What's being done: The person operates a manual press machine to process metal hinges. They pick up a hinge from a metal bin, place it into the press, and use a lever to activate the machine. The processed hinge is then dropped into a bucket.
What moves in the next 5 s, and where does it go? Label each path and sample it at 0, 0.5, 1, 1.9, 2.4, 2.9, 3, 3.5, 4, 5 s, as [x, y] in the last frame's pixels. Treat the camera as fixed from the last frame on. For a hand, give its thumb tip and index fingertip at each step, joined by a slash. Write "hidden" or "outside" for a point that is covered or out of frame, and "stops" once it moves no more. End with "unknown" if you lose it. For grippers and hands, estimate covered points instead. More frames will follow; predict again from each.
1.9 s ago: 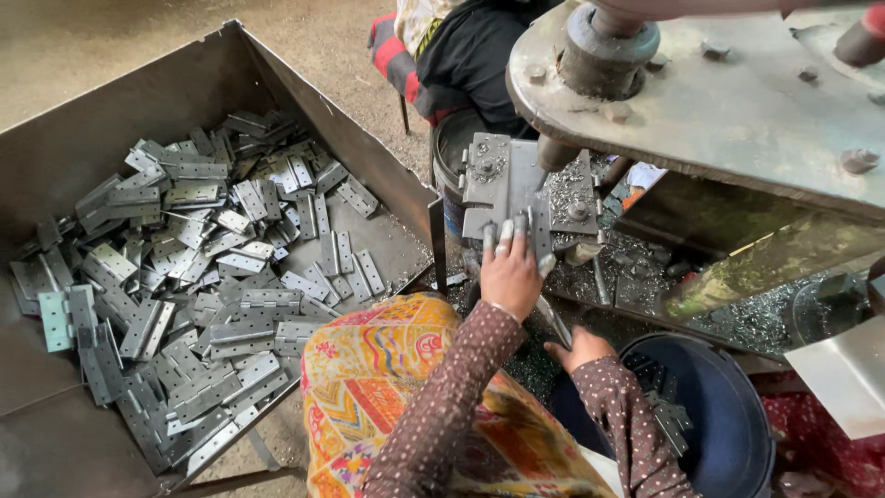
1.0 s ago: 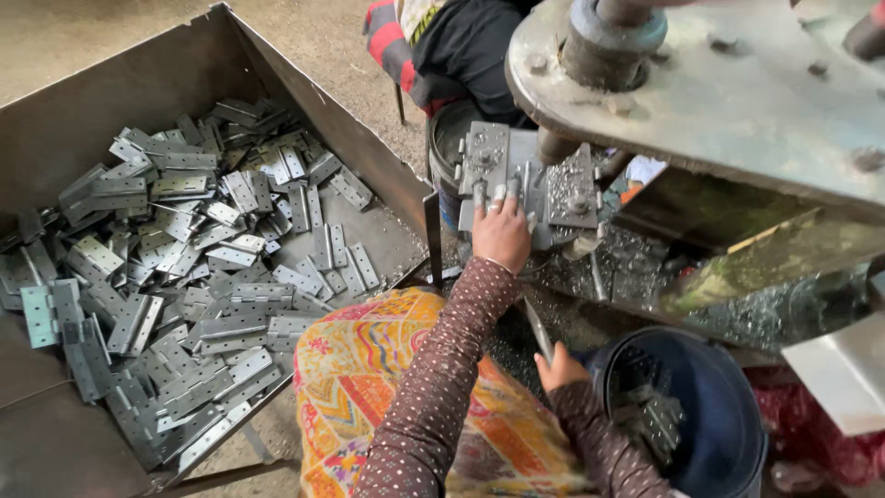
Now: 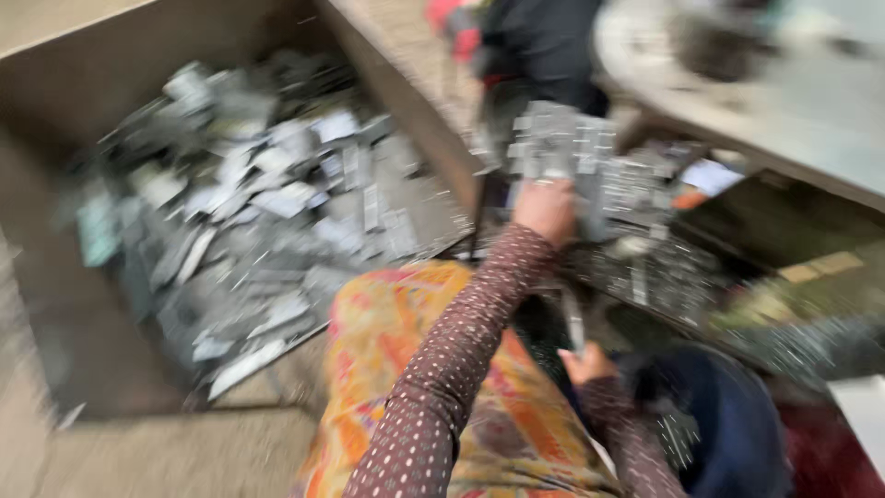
metal press lever: [573, 318] [605, 306] [604, 301] [602, 299] [594, 306] [588, 317] [590, 315] [576, 322] stops
steel hinge: [252, 318] [268, 312] [269, 310] [270, 309] [568, 204] [597, 213] [603, 203] [597, 193] [597, 177] [597, 169]
left hand: [567, 217]/[568, 215] [295, 318]/[300, 284] [292, 326]/[288, 288] [270, 310]/[284, 299] [579, 231]/[586, 199] [592, 250]/[583, 227] [587, 233]/[586, 205] [587, 213]/[583, 195] [585, 207]/[580, 201] [579, 217]/[574, 222]
right hand: [563, 349]/[586, 354] [599, 344]/[627, 358] [599, 340]/[628, 350] [599, 336]/[627, 349] [587, 335]/[615, 339] [576, 341]/[608, 344] [579, 343]/[609, 345] [571, 350]/[597, 354] [568, 355]/[593, 360] [573, 350]/[600, 351]

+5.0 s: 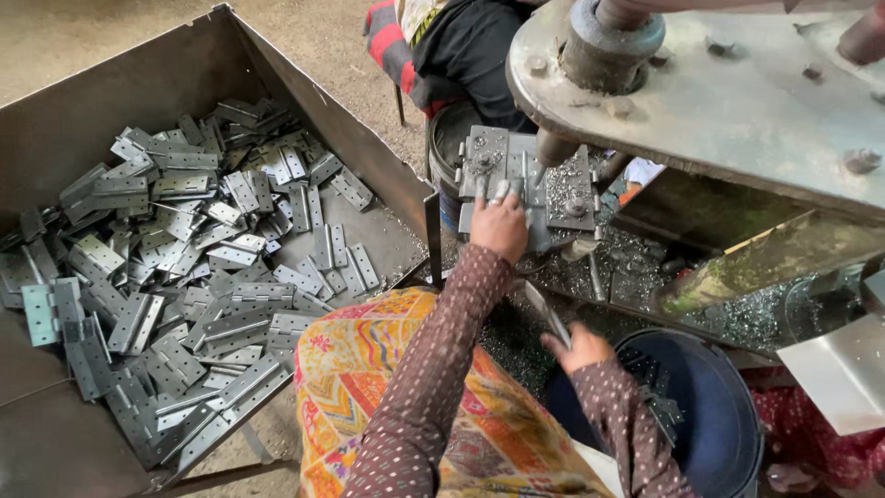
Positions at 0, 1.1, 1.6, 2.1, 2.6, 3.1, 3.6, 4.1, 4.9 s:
metal press lever: [546, 313] [552, 307] [541, 321] [546, 314] [548, 308] [562, 307] [574, 296] [564, 301] [559, 311]
steel hinge: [524, 172] [531, 204] [525, 196] [529, 180] [528, 159] [538, 156] stops
steel hinge: [235, 332] [235, 332] [235, 332] [235, 332] [235, 332] [235, 332] [247, 324] [287, 281] [538, 205]
left hand: [520, 218]/[518, 224] [541, 230]/[523, 208] [522, 222]/[516, 209] [525, 213]/[520, 207] [525, 209]/[522, 207] [467, 239]/[461, 218] [241, 326]/[243, 306] [282, 293]/[291, 275] [549, 238]/[531, 225]
right hand: [546, 345]/[573, 341] [548, 333]/[578, 327] [545, 348]/[569, 345] [547, 349]/[574, 344] [553, 346]/[578, 341] [560, 343]/[581, 341] [579, 335]/[606, 335] [564, 336]/[588, 336] [557, 340]/[584, 335]

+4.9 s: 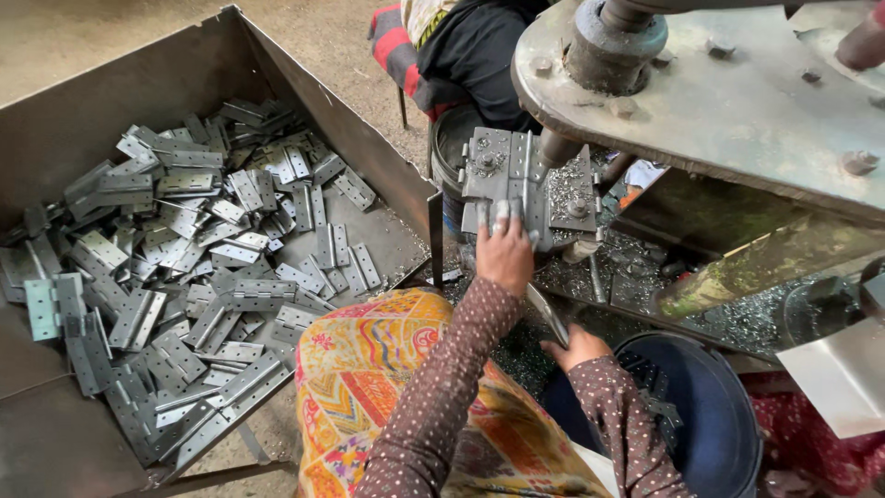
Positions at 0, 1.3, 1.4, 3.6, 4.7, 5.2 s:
metal press lever: [548, 315] [542, 319] [538, 322] hidden [549, 337] [544, 337]
steel hinge: [526, 208] [523, 163] [520, 172] hidden [523, 211] [526, 206]
left hand: [537, 241]/[520, 229] [521, 210]/[516, 207] [519, 216]/[512, 216] [507, 245]/[501, 221] [530, 231]/[517, 210] [532, 229]/[520, 211]
right hand: [545, 344]/[572, 340] [538, 354]/[561, 343] [540, 351]/[560, 343] [490, 298]/[517, 292] [546, 358]/[571, 346] [543, 358]/[562, 354]

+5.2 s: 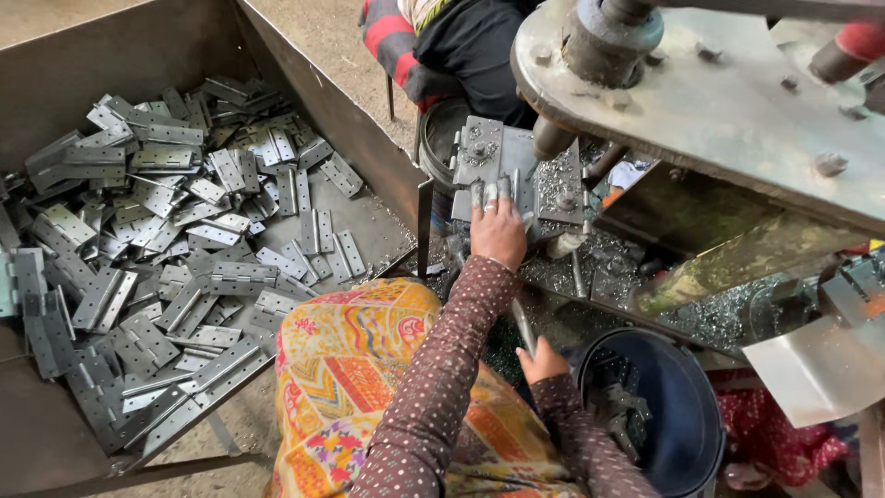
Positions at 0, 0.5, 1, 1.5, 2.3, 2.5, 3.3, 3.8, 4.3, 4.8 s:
metal press lever: [523, 325] [524, 323] [521, 320] [524, 319] [523, 321] [532, 307] [543, 306] [549, 296] [541, 301] [532, 311]
steel hinge: [516, 191] [517, 181] [519, 181] [519, 167] [517, 159] [525, 146] [524, 161] stops
steel hinge: [225, 367] [225, 367] [225, 367] [225, 367] [225, 367] [225, 367] [225, 367] [225, 370] [274, 298] [430, 195]
left hand: [519, 215]/[508, 197] [519, 205]/[509, 197] [517, 226]/[512, 220] [509, 206]/[506, 202] [511, 203]/[506, 197] [518, 198]/[513, 194] [414, 236]/[417, 217] [223, 362]/[212, 334] [253, 306]/[261, 287] [407, 178]/[393, 168]
right hand: [520, 345]/[538, 342] [520, 341]/[541, 337] [519, 349]/[541, 341] [521, 342]/[544, 330] [524, 347]/[548, 339] [527, 340]/[550, 334] [540, 340]/[561, 348] [550, 332]/[574, 343] [544, 333]/[563, 341] [530, 336]/[552, 337]

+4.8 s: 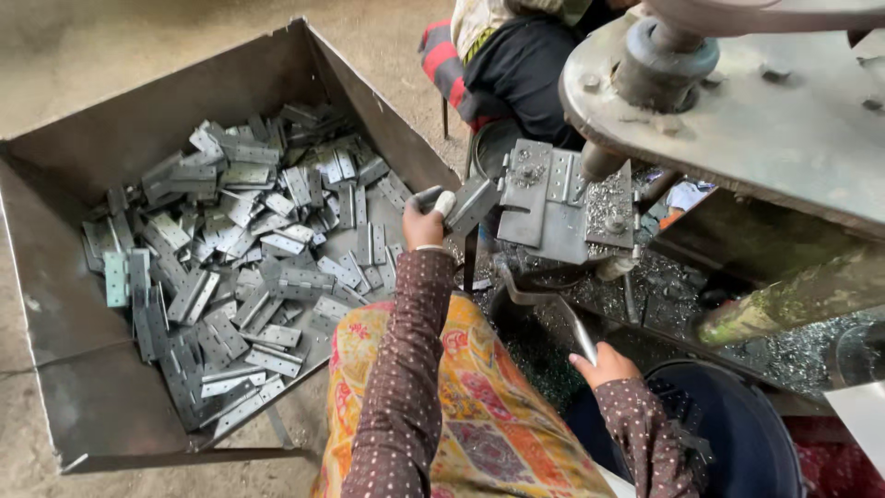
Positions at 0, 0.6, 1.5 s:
steel hinge: [472, 206] [547, 227] [560, 207]
left hand: [450, 189]/[437, 180] [572, 250]/[538, 227] [562, 233]/[553, 216]

